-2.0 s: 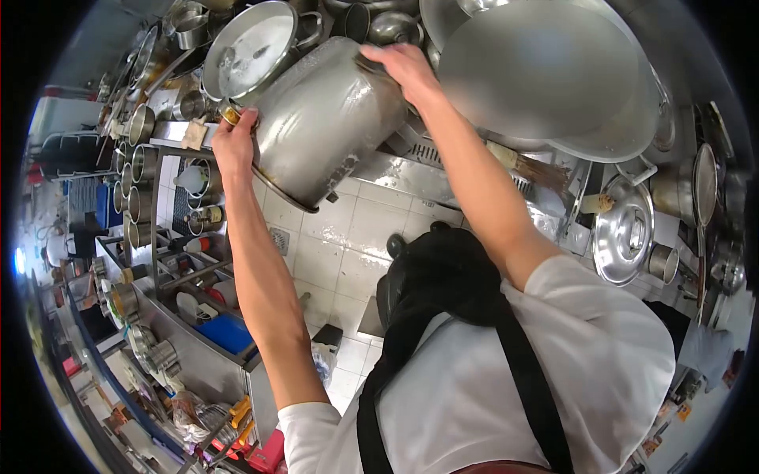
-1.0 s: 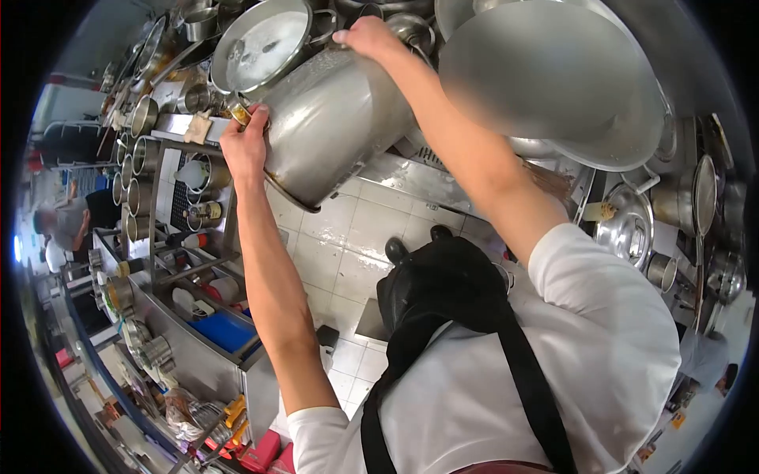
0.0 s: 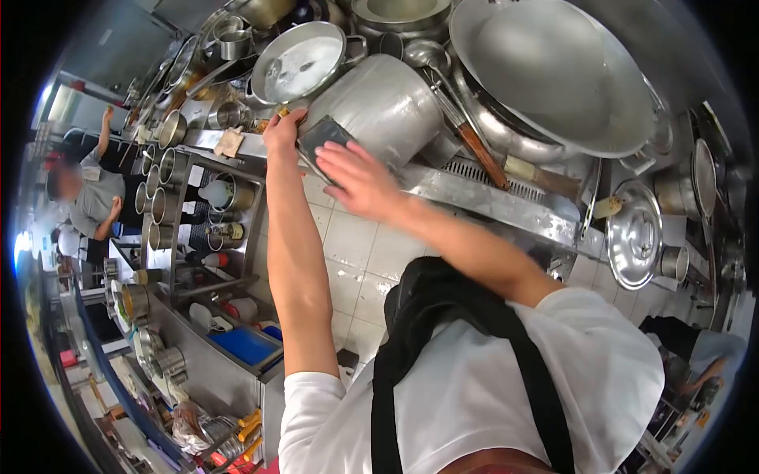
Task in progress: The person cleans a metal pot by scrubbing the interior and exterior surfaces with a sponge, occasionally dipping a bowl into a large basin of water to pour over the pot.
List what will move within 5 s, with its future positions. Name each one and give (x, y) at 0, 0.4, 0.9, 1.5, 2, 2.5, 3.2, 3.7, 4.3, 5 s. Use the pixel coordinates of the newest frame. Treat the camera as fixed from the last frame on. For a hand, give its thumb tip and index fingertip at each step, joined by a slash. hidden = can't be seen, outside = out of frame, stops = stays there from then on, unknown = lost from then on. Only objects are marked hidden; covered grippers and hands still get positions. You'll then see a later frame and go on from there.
large steel stockpot: (370, 116) (366, 125) (372, 127) (376, 127) (374, 126) (368, 139) (385, 121) (376, 130) (367, 130) (362, 129)
dark scouring sponge: (325, 142) (345, 142) hidden hidden hidden hidden hidden hidden hidden (385, 101)
small steel bowl: hidden (528, 50) (528, 50) (528, 48) (502, 38) (391, 47) (329, 53) (462, 15) (589, 69) (589, 69)
left hand: (304, 108)/(291, 111) (303, 112)/(295, 112) (309, 120)/(299, 116) (313, 121)/(285, 129) (318, 111)/(285, 118) (319, 111)/(281, 125) (314, 103)/(295, 113) (310, 119)/(274, 121) (296, 117)/(287, 117) (301, 133)/(323, 129)
right hand: (331, 182)/(320, 165) (361, 177)/(346, 164) (473, 159)/(467, 148) (550, 64)/(564, 46) (513, 63)/(506, 56) (393, 81)/(414, 62) (331, 93)/(357, 75) (478, 43)/(513, 32) (447, 144)/(452, 138) (391, 121)/(390, 93)

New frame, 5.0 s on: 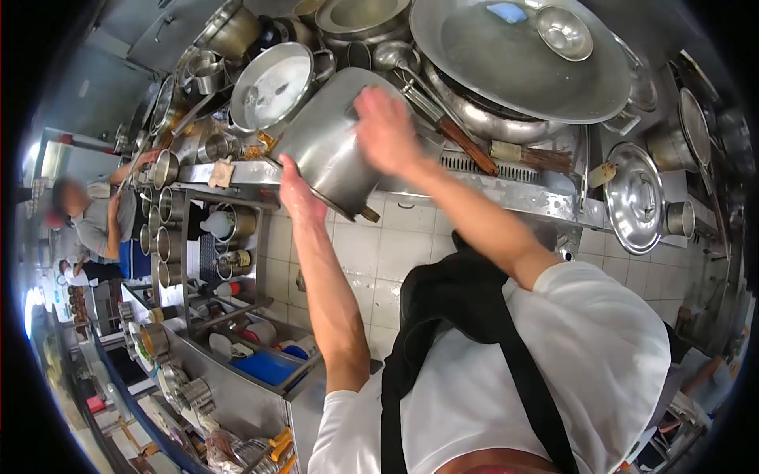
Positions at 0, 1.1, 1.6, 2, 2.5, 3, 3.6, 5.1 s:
large steel stockpot: (339, 140) (355, 126) (339, 135) (340, 142) (343, 138) (345, 136) (341, 137) (353, 123)
dark scouring sponge: (356, 109) hidden hidden (270, 163) (305, 162) (278, 157) (338, 138) hidden
left hand: (281, 154)/(302, 146) (296, 144)/(310, 140) (288, 160)/(305, 151) (262, 179)/(287, 156) (260, 142)/(277, 133) (262, 140)/(271, 132) (263, 141)/(273, 132) (286, 124)/(301, 124)
right hand: (365, 127)/(359, 101) (336, 157)/(332, 135) (370, 148)/(358, 128) (284, 169)/(271, 157) (309, 194)/(294, 179) (287, 180)/(278, 165) (339, 162)/(332, 147) (319, 145)/(317, 122)

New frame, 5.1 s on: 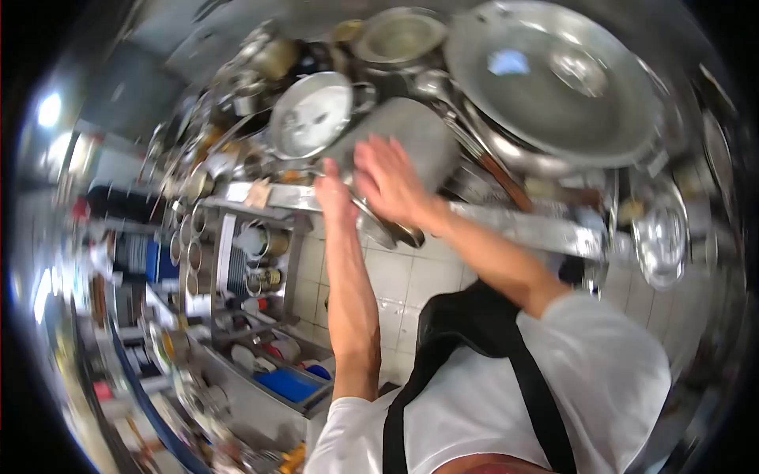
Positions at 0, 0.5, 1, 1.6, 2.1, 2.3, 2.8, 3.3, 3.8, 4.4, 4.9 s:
large steel stockpot: (394, 160) (384, 165) (395, 160) (393, 165) (383, 173) (386, 171) (378, 169) (373, 167) (380, 157) (380, 160) (386, 158)
dark scouring sponge: hidden hidden hidden (412, 100) (431, 140) (448, 145) (415, 125) (437, 156) (421, 110) (444, 152) (428, 124)
left hand: (329, 157)/(343, 158) (319, 172)/(336, 170) (321, 153)/(330, 160) (323, 157)/(332, 162) (307, 167)/(317, 175) (323, 179)/(323, 192) (323, 198)/(338, 215) (317, 192)/(333, 210) (327, 182)/(339, 194) (328, 184)/(340, 196) (334, 182)/(344, 194)
right hand: (362, 182)/(361, 160) (380, 146)/(378, 137) (377, 156)/(378, 147) (408, 124)/(406, 119) (422, 158)/(434, 130) (436, 152)/(449, 136) (407, 119)/(417, 114) (426, 130)/(429, 127) (411, 103)/(418, 107) (433, 125)/(439, 127) (418, 106)/(427, 109)

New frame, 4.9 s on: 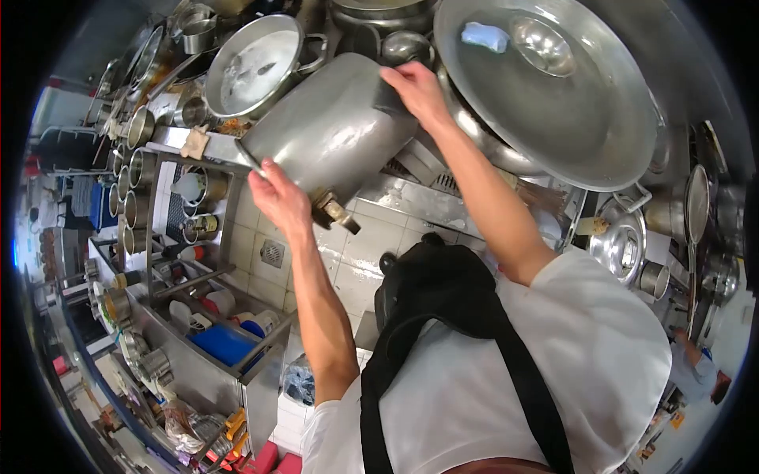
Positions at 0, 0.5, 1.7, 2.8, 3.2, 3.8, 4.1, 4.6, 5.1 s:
large steel stockpot: (331, 133) (329, 135) (331, 130) (335, 136) (331, 136) (334, 132) (330, 133) (327, 152) (298, 168)
dark scouring sponge: (391, 95) (390, 100) (376, 67) (396, 83) (406, 107) (358, 141) (362, 150) (324, 135) (280, 155)
left hand: (264, 160)/(276, 172) (266, 162)/(275, 172) (287, 165)/(293, 175) (265, 158)/(269, 167) (264, 155)/(272, 170) (265, 147)/(269, 157) (254, 133)/(261, 145) (321, 210)/(305, 200) (294, 216)/(256, 202)
right hand: (384, 72)/(394, 76) (385, 112)/(389, 96) (366, 90)/(362, 74) (387, 95)/(388, 69) (400, 114)/(404, 93) (361, 177)/(350, 162) (374, 168)/(359, 151) (324, 165)/(306, 146) (297, 176)/(279, 163)

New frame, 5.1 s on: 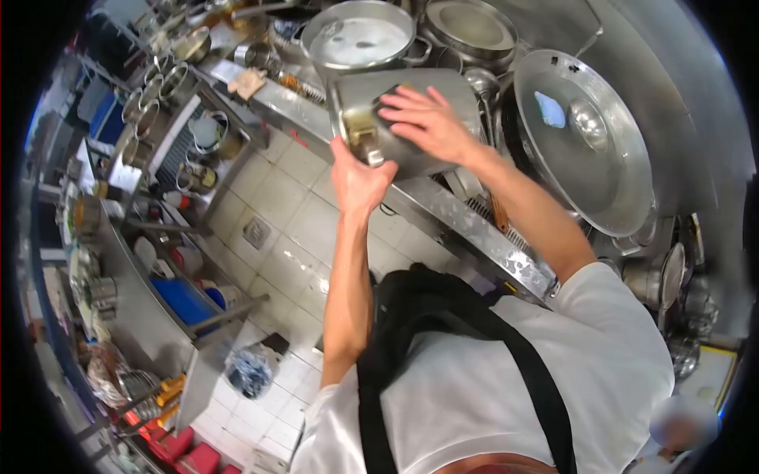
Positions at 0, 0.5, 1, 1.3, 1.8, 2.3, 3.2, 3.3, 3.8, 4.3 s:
large steel stockpot: (403, 123) (378, 128) (399, 114) (419, 115) (420, 115) (437, 118) (426, 111) (426, 108) (431, 109) (436, 111)
dark scouring sponge: (389, 107) (346, 113) (450, 89) (481, 107) (457, 108) (443, 123) (471, 90) (477, 118) (479, 106) (471, 82)
left hand: (382, 161)/(346, 135) (363, 167)/(331, 142) (386, 158)/(353, 126) (407, 148)/(381, 115) (411, 117)/(393, 94) (412, 111)/(402, 92) (391, 116)/(389, 109) (390, 108)/(387, 104) (398, 122)/(396, 115) (404, 125)/(400, 121)
right hand: (396, 130)/(383, 113) (362, 136)/(337, 133) (430, 104)/(426, 87) (459, 120)/(462, 105) (447, 129)/(445, 112) (427, 149)/(436, 130) (472, 80)/(474, 85) (479, 106)/(480, 107) (480, 85)/(481, 89) (469, 75)/(475, 80)

